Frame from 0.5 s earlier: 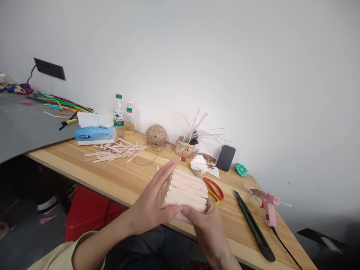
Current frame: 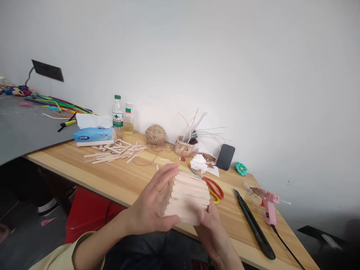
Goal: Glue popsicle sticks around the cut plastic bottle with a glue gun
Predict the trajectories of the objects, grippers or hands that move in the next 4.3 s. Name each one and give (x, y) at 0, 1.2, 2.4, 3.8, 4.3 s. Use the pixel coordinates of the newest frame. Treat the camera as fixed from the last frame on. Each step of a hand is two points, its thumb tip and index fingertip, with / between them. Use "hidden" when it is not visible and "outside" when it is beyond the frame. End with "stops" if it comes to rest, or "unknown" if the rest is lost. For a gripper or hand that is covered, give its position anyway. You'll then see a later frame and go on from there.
left hand: (179, 217)/(179, 171) (176, 202)/(176, 168) (177, 189)/(177, 171) (178, 197)/(177, 167) (177, 183)/(175, 166)
right hand: (193, 209)/(186, 183) (185, 204)/(182, 195) (185, 198)/(182, 195) (184, 194)/(183, 181) (190, 199)/(183, 186)

